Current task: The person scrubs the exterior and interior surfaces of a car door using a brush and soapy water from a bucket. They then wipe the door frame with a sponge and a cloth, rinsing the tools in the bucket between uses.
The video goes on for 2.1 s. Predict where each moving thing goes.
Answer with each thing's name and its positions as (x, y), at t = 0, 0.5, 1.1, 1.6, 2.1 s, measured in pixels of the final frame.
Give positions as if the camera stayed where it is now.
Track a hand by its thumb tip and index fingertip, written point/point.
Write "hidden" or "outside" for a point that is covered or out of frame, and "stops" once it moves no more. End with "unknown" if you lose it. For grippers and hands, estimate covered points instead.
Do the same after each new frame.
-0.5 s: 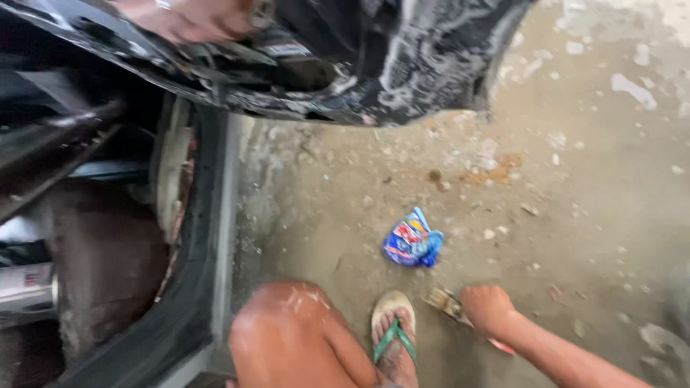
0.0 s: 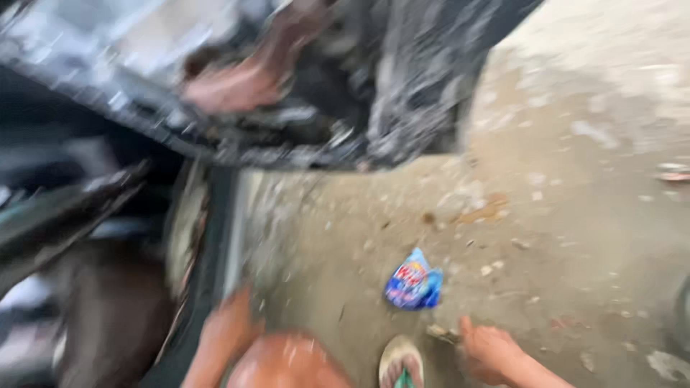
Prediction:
paintbrush with pink handle: (458, 342) (469, 250) (472, 240) stops
left hand: (269, 328)/(252, 287) (337, 340)/(331, 317) (426, 269)/(428, 268) stops
right hand: (473, 355)/(465, 330) (469, 263)/(461, 255) (473, 243)/(475, 246) (463, 230)/(467, 238) (468, 233)/(473, 242)

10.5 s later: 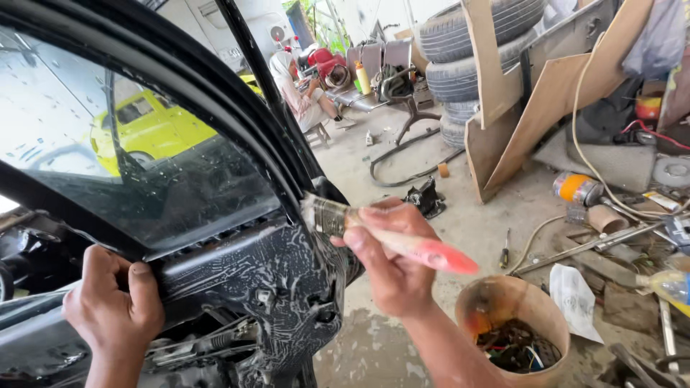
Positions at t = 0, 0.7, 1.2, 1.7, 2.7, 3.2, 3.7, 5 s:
paintbrush with pink handle: (383, 235) (384, 226) (381, 200) (352, 92) (302, 110) (300, 90) (390, 184) (365, 297)
black car door with quarter window: (183, 269) (187, 267) (166, 261) (162, 271) (141, 283) (141, 284) (167, 280) (114, 333)
right hand: (364, 239)/(370, 226) (359, 223)/(368, 218) (345, 206)/(349, 199) (303, 118)/(308, 105) (282, 141)/(292, 156) (301, 149)/(295, 156) (353, 193)/(347, 177) (313, 302)/(305, 287)

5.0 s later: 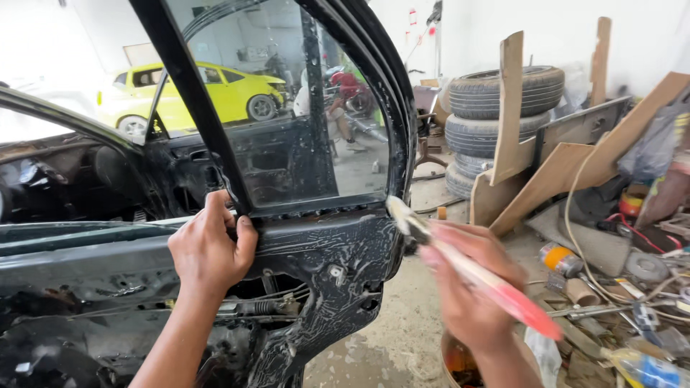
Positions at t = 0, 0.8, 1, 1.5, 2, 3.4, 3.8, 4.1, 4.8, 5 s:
paintbrush with pink handle: (469, 267) (323, 154) (256, 106) (139, 69) (90, 27) (93, 17) (194, 46) (332, 174) (250, 237) (267, 211)
black car door with quarter window: (205, 264) (192, 254) (174, 244) (166, 240) (155, 254) (142, 260) (148, 270) (146, 268) (122, 280) (87, 288)
left hand: (243, 225)/(228, 212) (250, 215)/(233, 204) (248, 211)/(231, 207) (249, 211)/(235, 207) (246, 212)/(231, 207) (224, 219)/(223, 199) (220, 227)/(221, 203) (214, 227)/(216, 201) (209, 221)/(216, 199) (153, 217)/(155, 195)
right hand: (416, 266)/(422, 251) (353, 131)/(335, 114) (288, 84)/(275, 88) outside (90, 50)/(74, 41) outside (211, 23)/(197, 17) (336, 178)/(345, 184) (238, 233)/(238, 234) (241, 218)/(245, 215)

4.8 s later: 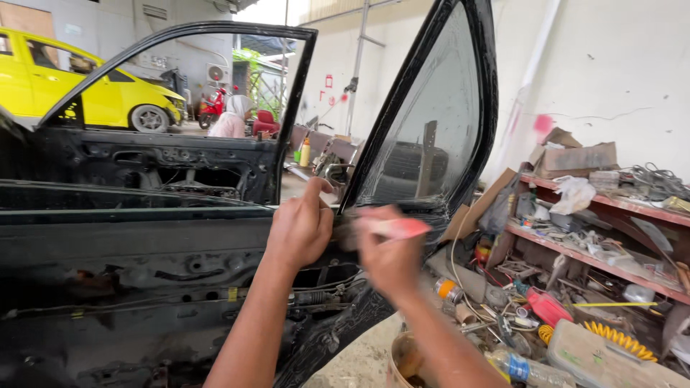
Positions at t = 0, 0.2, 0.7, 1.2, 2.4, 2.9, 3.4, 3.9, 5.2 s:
paintbrush with pink handle: (383, 227) (401, 208) (347, 223) (470, 53) (280, 155) (365, 11) (283, 186) (351, 217) (292, 266)
black car door with quarter window: (221, 264) (189, 269) (208, 268) (223, 260) (154, 276) (213, 267) (186, 279) (184, 280) (242, 263)
left hand: (324, 215)/(328, 196) (280, 203)/(286, 184) (222, 192)/(214, 205) (222, 191)/(214, 202) (215, 195)/(210, 201) (230, 194)/(221, 205) (216, 197)/(209, 205) (206, 193)/(206, 197) (209, 194)/(212, 196)
right hand: (369, 224)/(369, 225) (370, 213)/(372, 211) (333, 222)/(327, 221) (409, 76)/(403, 79) (295, 185)/(296, 185) (419, 36)/(409, 31) (306, 211)/(311, 212) (320, 216)/(331, 223) (293, 260)/(295, 257)

